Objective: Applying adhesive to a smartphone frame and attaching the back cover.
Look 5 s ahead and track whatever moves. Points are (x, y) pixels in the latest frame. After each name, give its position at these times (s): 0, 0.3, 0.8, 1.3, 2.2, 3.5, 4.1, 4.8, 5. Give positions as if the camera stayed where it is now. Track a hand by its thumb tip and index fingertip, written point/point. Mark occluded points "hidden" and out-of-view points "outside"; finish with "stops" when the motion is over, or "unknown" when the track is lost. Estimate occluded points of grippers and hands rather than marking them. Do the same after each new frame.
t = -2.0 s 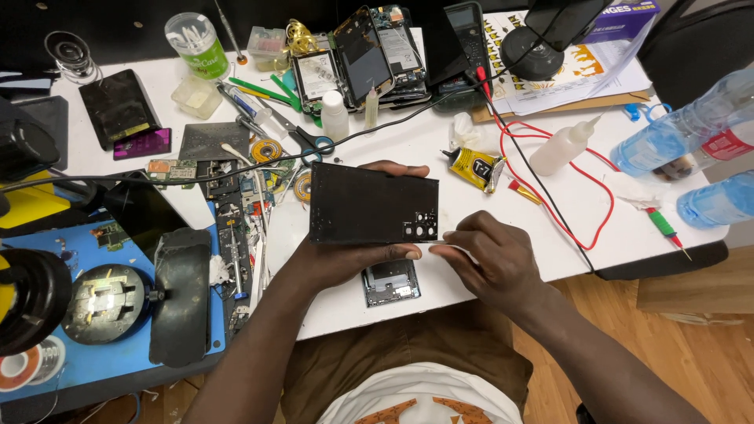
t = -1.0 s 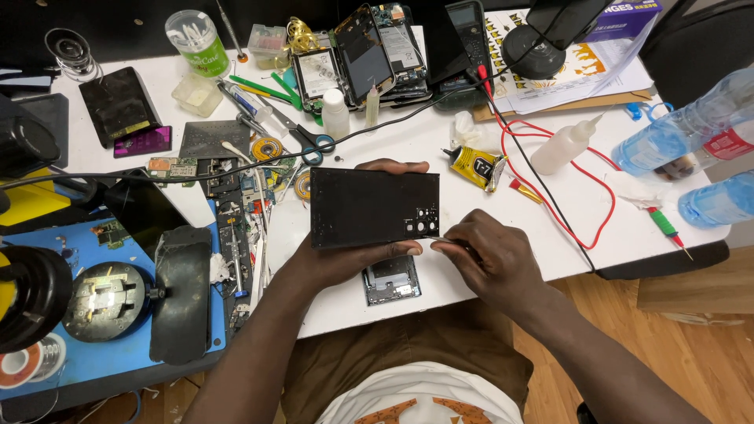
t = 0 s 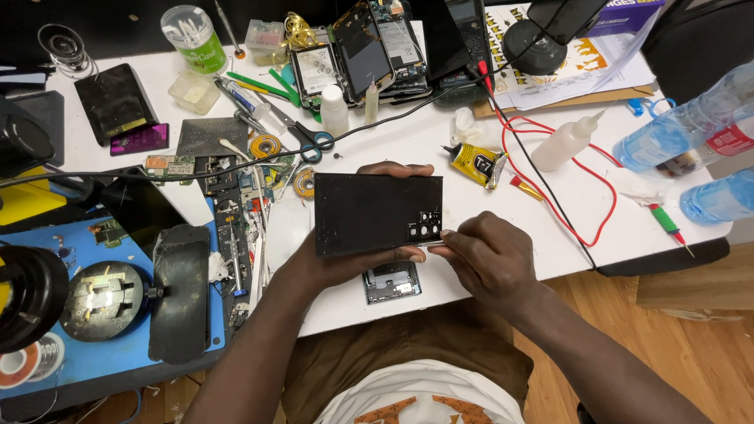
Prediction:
black phone back cover: (378, 213) (378, 215) (380, 219) (381, 217) (378, 215) (383, 221) (383, 225) (389, 229) (386, 223)
thin metal scraping tool: (441, 243) (440, 242) (441, 243) (447, 241) (459, 231) (445, 241) (440, 241) (442, 256) (440, 249)
left hand: (427, 258)/(414, 176) (427, 260)/(414, 177) (426, 258)/(410, 176) (428, 255)/(408, 177) (426, 253)/(404, 179) (424, 249)/(399, 177) (425, 254)/(396, 186) stops
right hand: (438, 242)/(442, 233) (435, 246)/(440, 240) (435, 243)/(438, 237) (436, 241)/(442, 235) (457, 232)/(467, 229) (432, 245)/(445, 232) (442, 239)/(446, 235) (441, 256)/(443, 253) (442, 252)/(435, 242)

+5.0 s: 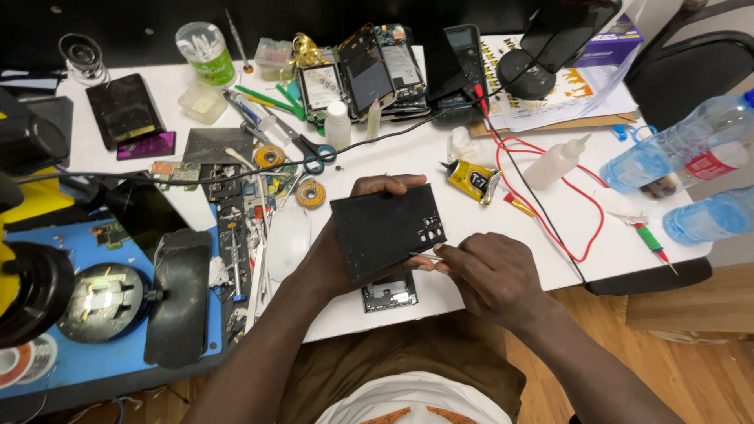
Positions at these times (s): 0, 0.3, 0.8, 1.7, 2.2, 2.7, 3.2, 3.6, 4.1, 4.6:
black phone back cover: (388, 231) (385, 230) (390, 232) (385, 229) (384, 227) (383, 226) (385, 226) (383, 225) (381, 220) (362, 201)
thin metal scraping tool: (438, 258) (435, 252) (439, 256) (445, 254) (448, 252) (458, 250) (448, 255) (459, 253) (449, 258) (467, 238)
left hand: (431, 265)/(401, 195) (424, 262)/(398, 191) (429, 265)/(404, 195) (424, 269)/(404, 194) (421, 262)/(402, 192) (420, 264)/(402, 191) (420, 267)/(403, 194) (420, 266)/(402, 192) (416, 264)/(401, 189) (388, 248)/(388, 159)
right hand: (440, 261)/(433, 251) (438, 257)/(434, 246) (438, 262)/(438, 251) (440, 261)/(447, 254) (454, 257)/(444, 251) (456, 252)/(464, 241) (449, 257)/(445, 253) (453, 255)/(466, 242) (452, 261)/(450, 254) (454, 261)/(465, 239)

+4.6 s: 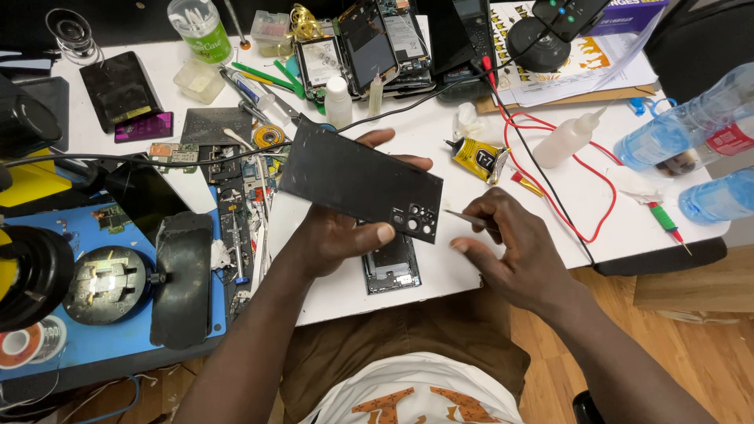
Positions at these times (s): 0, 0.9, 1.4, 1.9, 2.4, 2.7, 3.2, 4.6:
black phone back cover: (362, 180) (377, 173) (394, 225) (392, 226) (386, 227) (390, 226) (388, 220) (385, 214)
thin metal scraping tool: (472, 219) (448, 241) (464, 227) (459, 240) (456, 239) (457, 240) (464, 235) (460, 226)
left hand: (389, 229)/(389, 136) (364, 198)/(405, 144) (362, 208)/(412, 255) (360, 207)/(416, 250) (353, 203)/(409, 250) (361, 201)/(414, 247) (357, 194)/(412, 239) (357, 189)/(410, 224)
right hand: (458, 243)/(470, 219) (448, 248)/(453, 236) (477, 219)/(468, 213) (463, 236)/(472, 233) (461, 236)/(464, 234) (455, 237)/(463, 233) (454, 238)/(471, 228) (459, 229)/(467, 221)

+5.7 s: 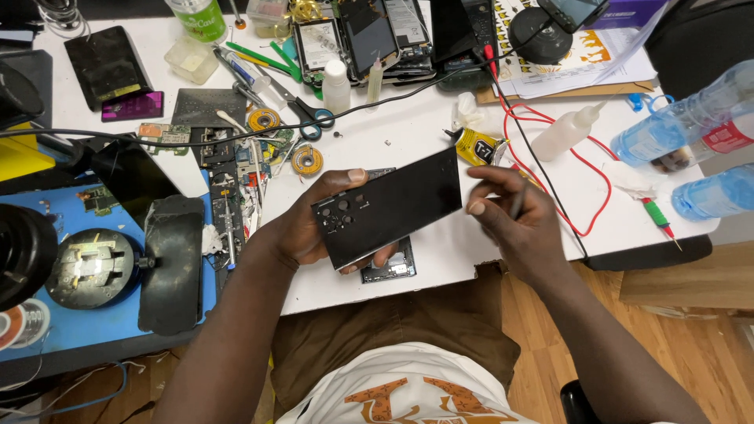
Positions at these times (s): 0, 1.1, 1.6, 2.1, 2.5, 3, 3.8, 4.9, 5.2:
black phone back cover: (390, 208) (344, 155) (345, 154) (334, 153) (334, 154) (336, 155) (341, 157) (358, 159) (354, 158)
thin metal scraping tool: (517, 203) (419, 224) (414, 233) (410, 235) (412, 240) (422, 239) (427, 234) (439, 212) (436, 207)
left hand: (362, 175)/(418, 212) (265, 133)/(357, 91) (270, 128)/(353, 95) (254, 140)/(335, 93) (254, 144)/(330, 94) (259, 140)/(334, 99) (265, 137)/(339, 102) (278, 132)/(361, 101) (275, 131)/(358, 101)
right hand: (472, 203)/(470, 175) (422, 233)/(429, 223) (417, 238)/(418, 229) (413, 238)/(418, 226) (403, 250)/(414, 234) (410, 244)/(418, 233) (413, 238)/(419, 221) (431, 219)/(446, 212) (436, 212)/(446, 205)

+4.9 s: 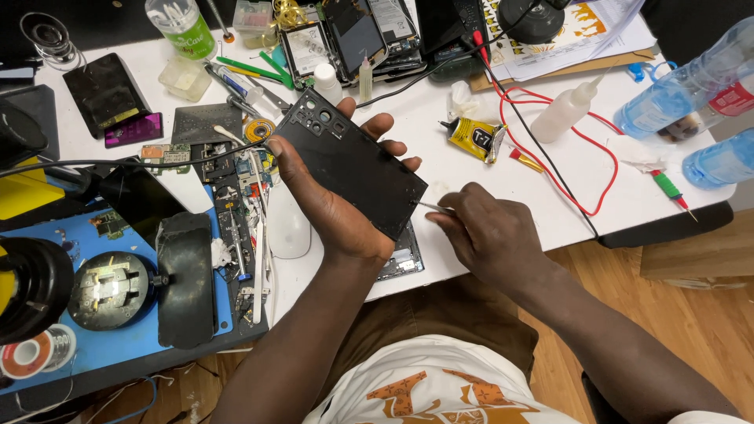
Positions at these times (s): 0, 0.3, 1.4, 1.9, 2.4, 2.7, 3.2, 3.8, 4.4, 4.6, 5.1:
thin metal scraping tool: (439, 208) (437, 204) (451, 204) (440, 192) (442, 196) (445, 198) (438, 203) (439, 201) (441, 199) (438, 205) (456, 210)
right hand: (433, 216)/(447, 208) (436, 208)/(446, 201) (439, 215)/(462, 200) (447, 200)/(449, 188) (449, 201)/(447, 197) (443, 203)/(446, 187) (444, 204)/(442, 197) (443, 202)/(438, 191) (440, 208)/(442, 199) (436, 208)/(433, 198) (434, 221)/(458, 203)

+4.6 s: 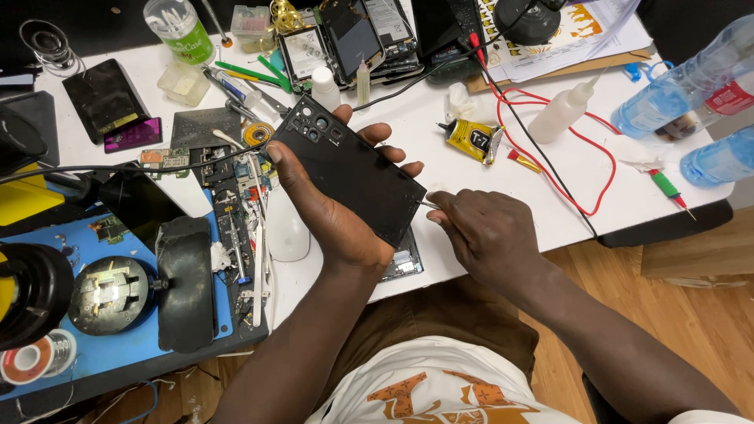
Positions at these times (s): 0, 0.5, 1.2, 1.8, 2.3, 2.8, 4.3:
black phone back cover: (350, 171) (345, 168) (344, 166) (350, 167) (356, 168) (364, 170) (365, 168)
thin metal scraping tool: (436, 207) (454, 212) (427, 216) (428, 214) (427, 228) (434, 223) (434, 226)
left hand: (270, 154)/(346, 115) (265, 151)/(343, 112) (263, 149)/(344, 108) (268, 144)/(349, 111) (279, 141)/(361, 111) (291, 127)/(383, 115) (289, 125)/(381, 114)
right hand: (434, 210)/(431, 200) (432, 222)/(457, 205) (428, 221)/(436, 213) (433, 214)/(434, 207) (427, 226)/(436, 227) (429, 226)/(446, 225) (430, 231)/(435, 221)

